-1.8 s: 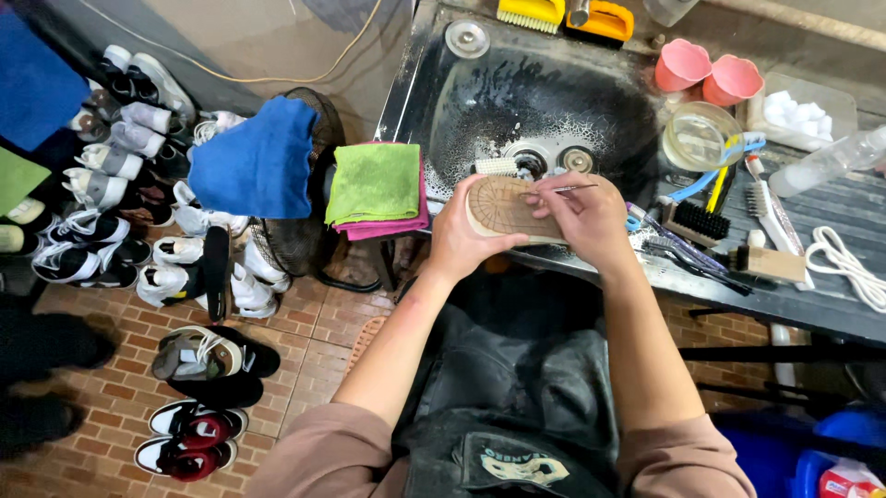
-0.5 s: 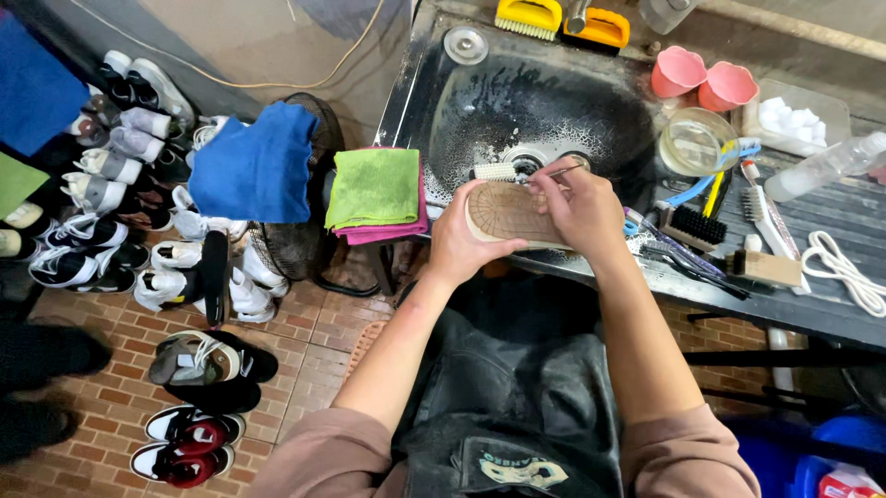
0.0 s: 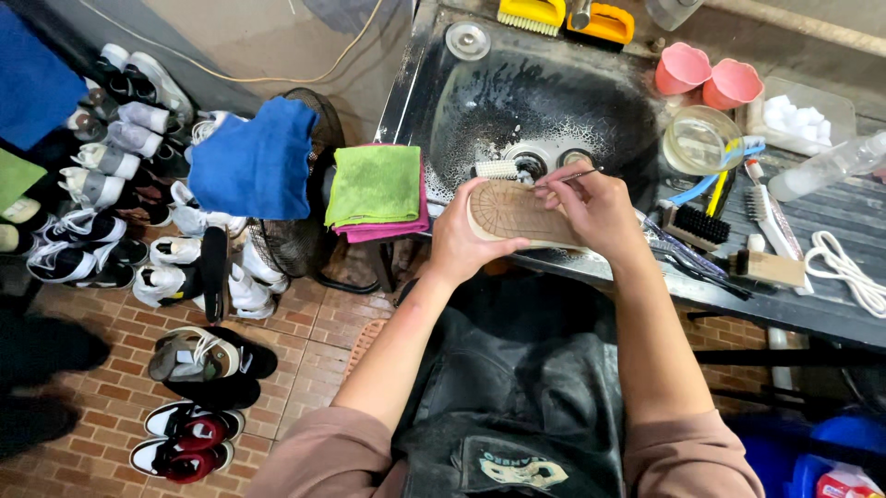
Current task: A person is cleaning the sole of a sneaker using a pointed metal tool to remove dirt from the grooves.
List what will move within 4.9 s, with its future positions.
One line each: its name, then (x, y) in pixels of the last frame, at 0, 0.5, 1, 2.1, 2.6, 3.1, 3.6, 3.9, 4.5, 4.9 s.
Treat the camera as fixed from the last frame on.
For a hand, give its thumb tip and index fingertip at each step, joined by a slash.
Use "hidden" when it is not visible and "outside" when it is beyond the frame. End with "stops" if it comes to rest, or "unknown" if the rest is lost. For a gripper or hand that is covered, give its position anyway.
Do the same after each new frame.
thin pointed metal pick: (570, 177) (563, 180) (548, 167) (545, 174) (535, 168) (527, 162) (523, 143) (532, 161) (541, 181) (526, 181)
right hand: (549, 184)/(543, 181) (544, 185)/(538, 182) (526, 181)/(525, 180) (531, 179)/(526, 175) (526, 170)/(520, 168) (512, 178)/(510, 174) (508, 159)/(505, 161) (519, 169)/(515, 168) (529, 188)/(531, 180) (519, 182)/(518, 183)

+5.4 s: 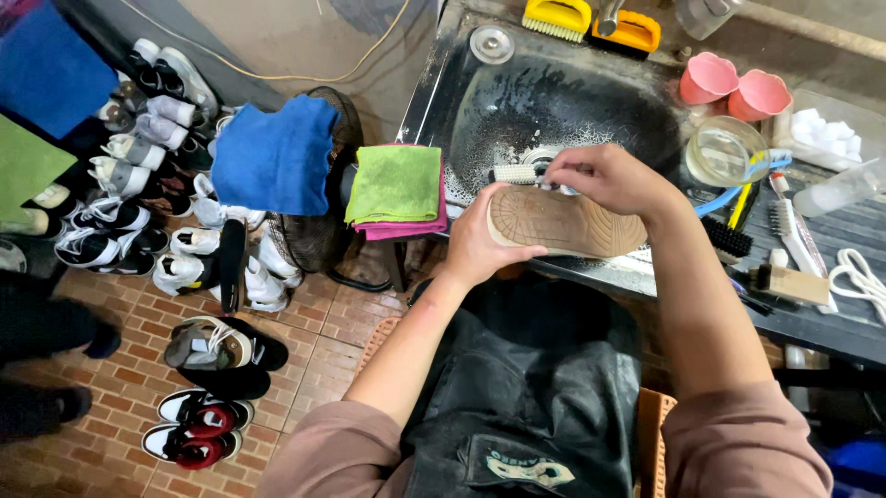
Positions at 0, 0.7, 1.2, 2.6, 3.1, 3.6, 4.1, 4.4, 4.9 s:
thin pointed metal pick: (565, 174) (575, 178) (577, 187) (560, 150) (545, 185) (537, 191) (538, 187) (541, 185) (547, 195)
right hand: (550, 182)/(545, 188) (573, 173)/(570, 172) (574, 185)/(575, 185) (565, 153)/(566, 149) (549, 177)/(552, 176) (547, 187)/(551, 187) (543, 174)/(549, 174) (537, 184)/(546, 181) (575, 149)/(570, 149)

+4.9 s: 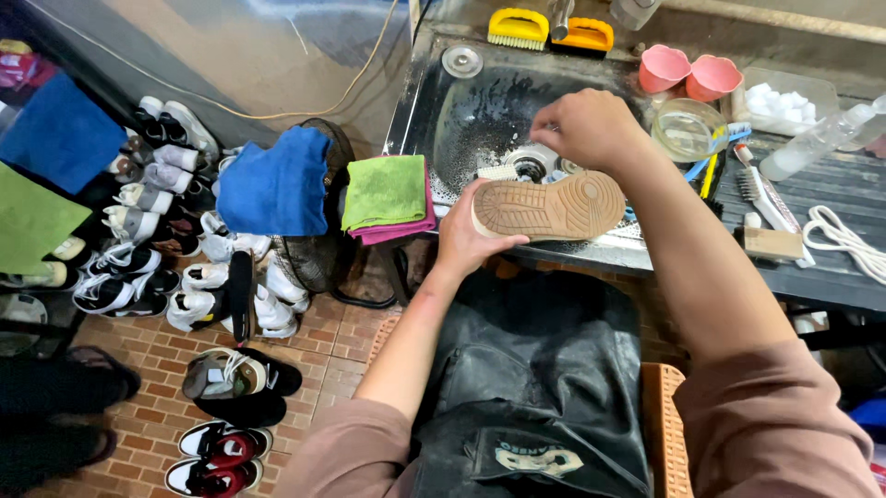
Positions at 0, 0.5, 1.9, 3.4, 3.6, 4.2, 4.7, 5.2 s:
thin pointed metal pick: (519, 181) (526, 189) (498, 184) (561, 177) (551, 189) (556, 191) (528, 202) (574, 219)
right hand: (538, 137)/(535, 139) (530, 168)/(529, 169) (506, 179)/(513, 180) (569, 155)/(583, 173) (543, 189)/(553, 198) (560, 190)/(563, 186) (538, 195)/(535, 194) (570, 218)/(565, 221)

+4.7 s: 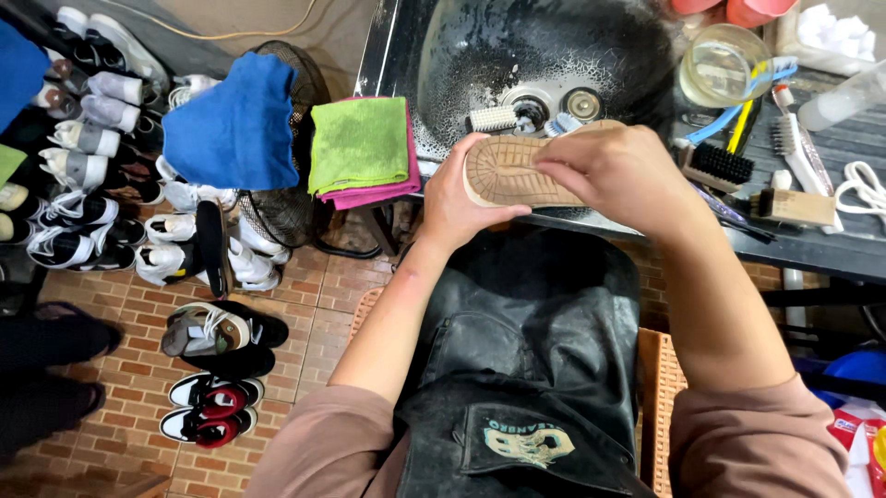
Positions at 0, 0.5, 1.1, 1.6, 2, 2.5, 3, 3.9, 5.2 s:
thin pointed metal pick: (533, 169) (587, 190) (519, 206) (507, 183) (498, 181) (499, 162) (491, 176) (509, 161) (516, 167)
right hand: (546, 161)/(542, 158) (583, 189)/(575, 190) (528, 208)/(528, 205) (516, 187)/(523, 189) (508, 185)/(521, 187) (505, 166)/(502, 162) (497, 175)/(511, 179) (520, 161)/(517, 153) (525, 164)/(524, 164)

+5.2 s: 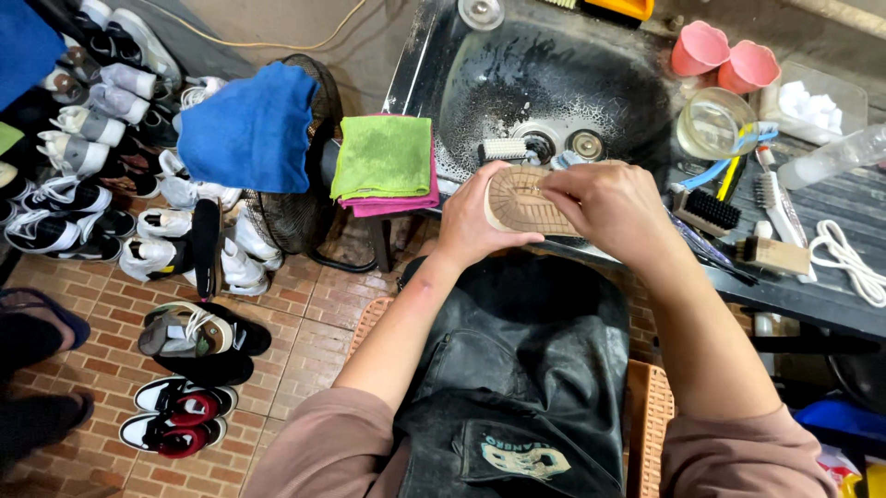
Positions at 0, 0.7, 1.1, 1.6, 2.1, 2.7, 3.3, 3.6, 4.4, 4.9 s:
thin pointed metal pick: (541, 191) (573, 172) (565, 170) (574, 167) (559, 174) (556, 173) (587, 168) (569, 176) (573, 168) (581, 147)
right hand: (550, 189)/(549, 189) (584, 171)/(584, 163) (570, 173)/(566, 170) (576, 170)/(574, 162) (569, 175)/(568, 174) (564, 176)/(562, 173) (596, 171)/(596, 171) (580, 178)/(578, 178) (581, 171)/(579, 170) (589, 144)/(594, 142)

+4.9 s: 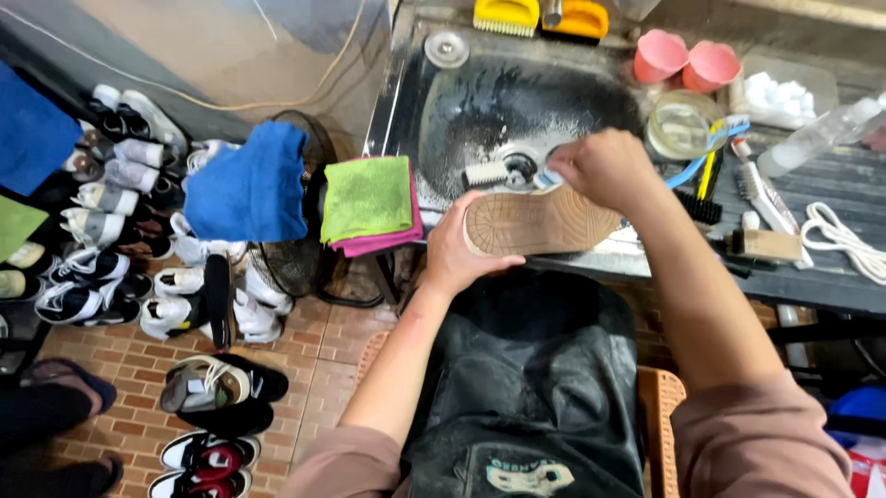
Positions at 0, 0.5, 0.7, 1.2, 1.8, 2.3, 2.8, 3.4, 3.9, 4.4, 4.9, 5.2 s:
thin pointed metal pick: (548, 166) (534, 188) (532, 189) (535, 191) (542, 174) (540, 193) (545, 191) (535, 200) (538, 198) (539, 198) (557, 170) (539, 199)
right hand: (555, 162)/(560, 160) (543, 187)/(539, 184) (543, 187)/(539, 186) (542, 191)/(543, 188) (549, 174)/(553, 175) (550, 189)/(551, 189) (555, 194)/(557, 193) (545, 199)/(546, 194) (548, 200)/(547, 197) (548, 201)/(547, 198) (564, 175)/(561, 175) (548, 199)/(548, 198)

